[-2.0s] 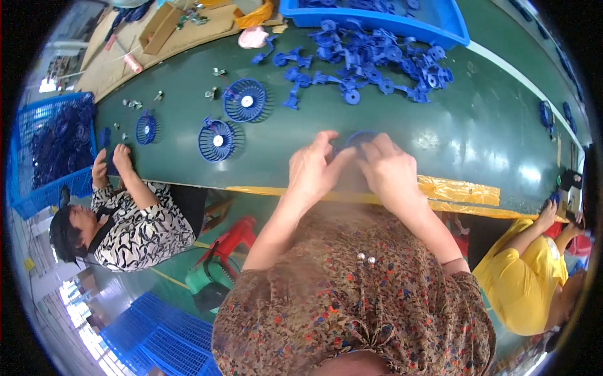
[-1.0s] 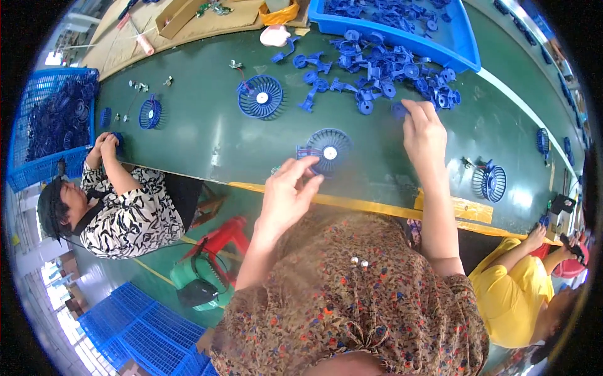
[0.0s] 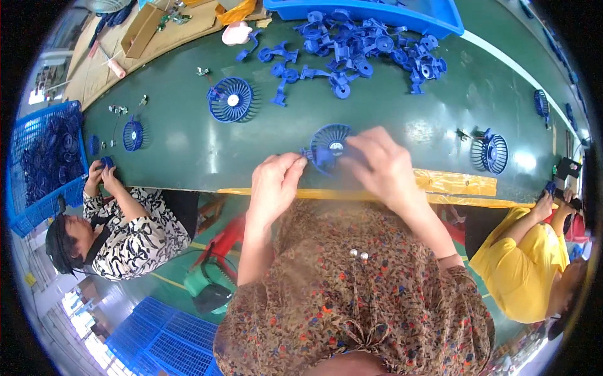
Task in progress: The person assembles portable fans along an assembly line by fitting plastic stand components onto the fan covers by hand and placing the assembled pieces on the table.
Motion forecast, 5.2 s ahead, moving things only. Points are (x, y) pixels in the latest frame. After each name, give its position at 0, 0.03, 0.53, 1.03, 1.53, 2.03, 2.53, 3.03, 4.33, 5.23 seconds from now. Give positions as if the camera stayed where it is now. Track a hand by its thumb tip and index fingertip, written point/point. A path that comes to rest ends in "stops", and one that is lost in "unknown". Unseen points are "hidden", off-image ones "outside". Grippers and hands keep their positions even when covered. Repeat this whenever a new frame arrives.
blue round fan cover: (334, 148) (334, 148) (329, 148) (353, 146) (510, 148) stops
blue round fan cover: (231, 100) (231, 100) (231, 100) (231, 100) (242, 117) (311, 144) (311, 148) (317, 148) (333, 156) (384, 149)
blue plastic fan stand: (326, 155) (322, 154) (318, 150) (338, 149) hidden hidden hidden hidden hidden hidden
blue plastic fan stand: (416, 83) (416, 83) (416, 83) (416, 83) (416, 83) (416, 91) (392, 104) (411, 116) (319, 162) (370, 144)
left hand: (302, 162)/(299, 162) (302, 161)/(299, 161) (303, 148)/(297, 154) (308, 142)/(298, 132) (269, 140)/(258, 123) (293, 166)/(284, 133) (278, 157)/(271, 143) (281, 157)/(279, 152) (297, 162)/(296, 160) (209, 107)/(194, 100)
right hand: (352, 158)/(357, 139) (342, 160)/(346, 142) (342, 158)/(339, 150) (349, 180)/(358, 148) (453, 114)/(459, 110) (422, 92)/(425, 85) (416, 110)/(405, 88) (407, 123)/(411, 107) (338, 166)/(337, 151) (377, 176)/(386, 145)

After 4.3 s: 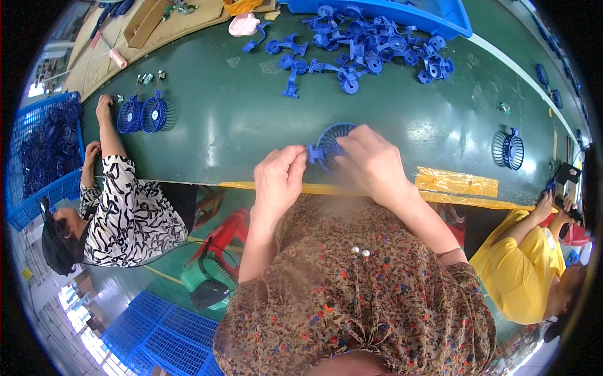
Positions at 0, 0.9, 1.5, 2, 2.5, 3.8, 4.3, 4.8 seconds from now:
blue round fan cover: (339, 148) (390, 143) (491, 141) stops
blue round fan cover: (154, 114) (154, 114) (199, 104) (240, 98) (240, 100) (356, 122) (350, 119) (344, 117)
blue round fan cover: (130, 116) (130, 116) (161, 124) (200, 129) stops
blue plastic fan stand: (325, 152) (377, 137) hidden hidden hidden hidden hidden hidden
blue plastic fan stand: hidden hidden hidden (441, 68) (394, 123) (341, 126) stops
left hand: (302, 153)/(301, 151) (216, 94)/(201, 87) (195, 120)/(174, 116) (240, 140)/(226, 120) (261, 136)/(249, 115) (315, 135)/(312, 131) (312, 131)/(311, 131) (325, 120)/(306, 103)
right hand: (343, 158)/(344, 143) (382, 170)/(392, 140) (457, 95)/(460, 85) (439, 75)/(443, 57) (400, 133)/(404, 128) (354, 131)/(359, 114) (350, 132)/(354, 116) (351, 129)/(355, 124)

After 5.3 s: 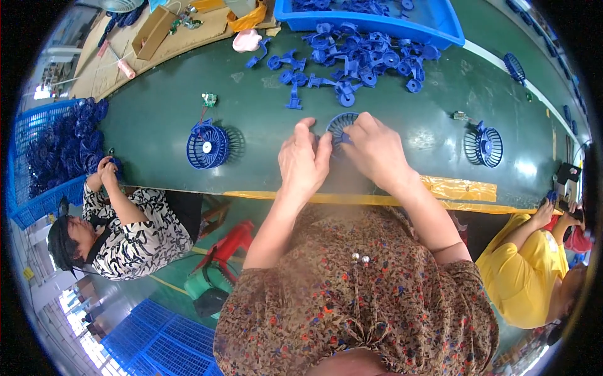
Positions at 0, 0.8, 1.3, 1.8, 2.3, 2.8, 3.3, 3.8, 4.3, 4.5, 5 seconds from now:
blue round fan cover: (345, 135) (443, 136) (501, 145) stops
blue round fan cover: (207, 147) (207, 147) (207, 147) (254, 125) (345, 160) (342, 160) (341, 161) (341, 160) (365, 166) (440, 155) (486, 155)
blue round fan cover: hidden hidden hidden hidden (258, 132) (258, 132) (258, 132) (258, 132) (258, 132) (259, 132) (329, 159)
blue plastic fan stand: (341, 139) (436, 135) hidden hidden hidden hidden hidden hidden hidden hidden hidden
blue plastic fan stand: hidden hidden hidden (376, 121) (380, 135) (329, 159) (328, 166) (334, 164) (352, 167) (430, 147) hidden
left hand: (326, 135)/(312, 121) (158, 155)/(164, 146) (260, 169)/(260, 158) (278, 140)/(224, 116) (337, 190)/(326, 136) (314, 173)/(307, 156) (308, 170)/(306, 168) (325, 159)/(298, 140) (321, 164)/(308, 147) (291, 152)/(271, 137) (313, 180)/(316, 150)
right hand: (347, 145)/(352, 137) (435, 153)/(447, 139) (382, 98)/(378, 85) (379, 131)/(385, 114) (389, 145)/(395, 128) (345, 166)/(349, 149) (347, 170)/(347, 158) (352, 170)/(350, 164) (358, 193)/(367, 160) (434, 165)/(448, 147) (387, 106)/(388, 86)

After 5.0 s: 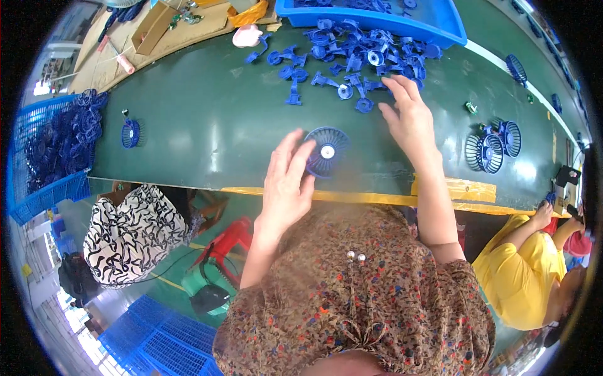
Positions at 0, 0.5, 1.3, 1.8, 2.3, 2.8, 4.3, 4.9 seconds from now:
blue round fan cover: (326, 151) (326, 154) (337, 157) (334, 155) (337, 162) (329, 154) (350, 163) (515, 149)
blue round fan cover: (130, 133) (130, 133) (130, 133) (130, 133) (130, 133) (130, 133) (130, 133) (170, 142)
blue plastic fan stand: (379, 86) (410, 116) (335, 160) (324, 160) hidden hidden (347, 168) hidden
left hand: (309, 174)/(313, 142) (293, 159)/(289, 150) (299, 163)/(300, 160) (310, 159)/(306, 160) (330, 158)/(309, 139) (316, 154)/(297, 135) (172, 118)/(156, 111) (210, 130)/(189, 126)
right hand: (386, 102)/(387, 81) (407, 124)/(413, 108) (346, 170)/(354, 151) (344, 166)/(343, 157) (342, 168)/(342, 153) (332, 167)/(334, 151) (359, 192)/(355, 182) (500, 147)/(511, 143)

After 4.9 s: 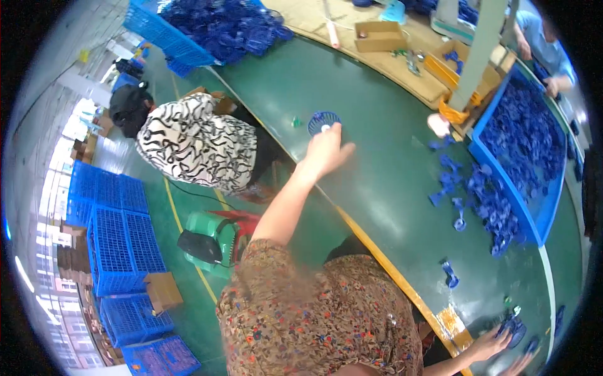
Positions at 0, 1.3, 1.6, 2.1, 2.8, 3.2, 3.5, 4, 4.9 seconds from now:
blue round fan cover: (324, 126) (436, 238) (440, 246) (443, 242) (428, 258) (482, 284) (493, 301) (508, 328) (508, 328)
blue plastic fan stand: (450, 274) (456, 272) (458, 270) (425, 238) hidden hidden hidden hidden hidden
left hand: (351, 147)/(336, 127) (405, 217)/(406, 211) (403, 229)/(403, 226) (406, 228)/(406, 225) (427, 235)/(424, 214) (416, 223)/(415, 206) (418, 223)/(420, 212) (416, 220)/(419, 212) (421, 214)/(425, 204)
right hand: (503, 324)/(511, 326) (455, 278)/(461, 272) (452, 278)/(465, 269) (424, 252)/(435, 242) (425, 253)/(435, 242) (476, 282)/(488, 280) (512, 295)/(516, 303) (497, 223)/(508, 223) (511, 221)/(509, 228)

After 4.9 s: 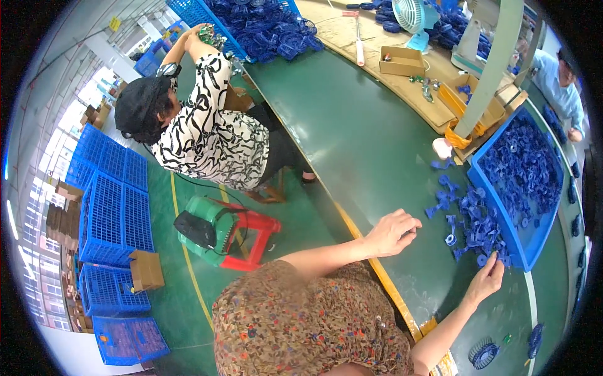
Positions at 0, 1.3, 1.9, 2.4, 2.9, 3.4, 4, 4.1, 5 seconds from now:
blue plastic fan stand: (494, 258) (419, 247) (421, 237) (414, 231) (417, 225) (410, 221) (406, 226) (406, 226) (404, 230)
left hand: (412, 235)/(416, 226) (420, 238)/(426, 229) (417, 236)/(423, 228) (415, 226)/(415, 220) (419, 227)/(418, 223) (398, 318)/(432, 312) (392, 333)/(435, 333) (395, 334)/(436, 338) (400, 333)/(439, 330)
right hand: (494, 254)/(492, 260) (420, 246)/(423, 249) (418, 245)/(422, 245) (410, 246)/(419, 237) (407, 240)/(417, 239) (408, 237)/(416, 231) (402, 242)/(414, 236) (402, 242)/(413, 236) (403, 244)/(412, 242)

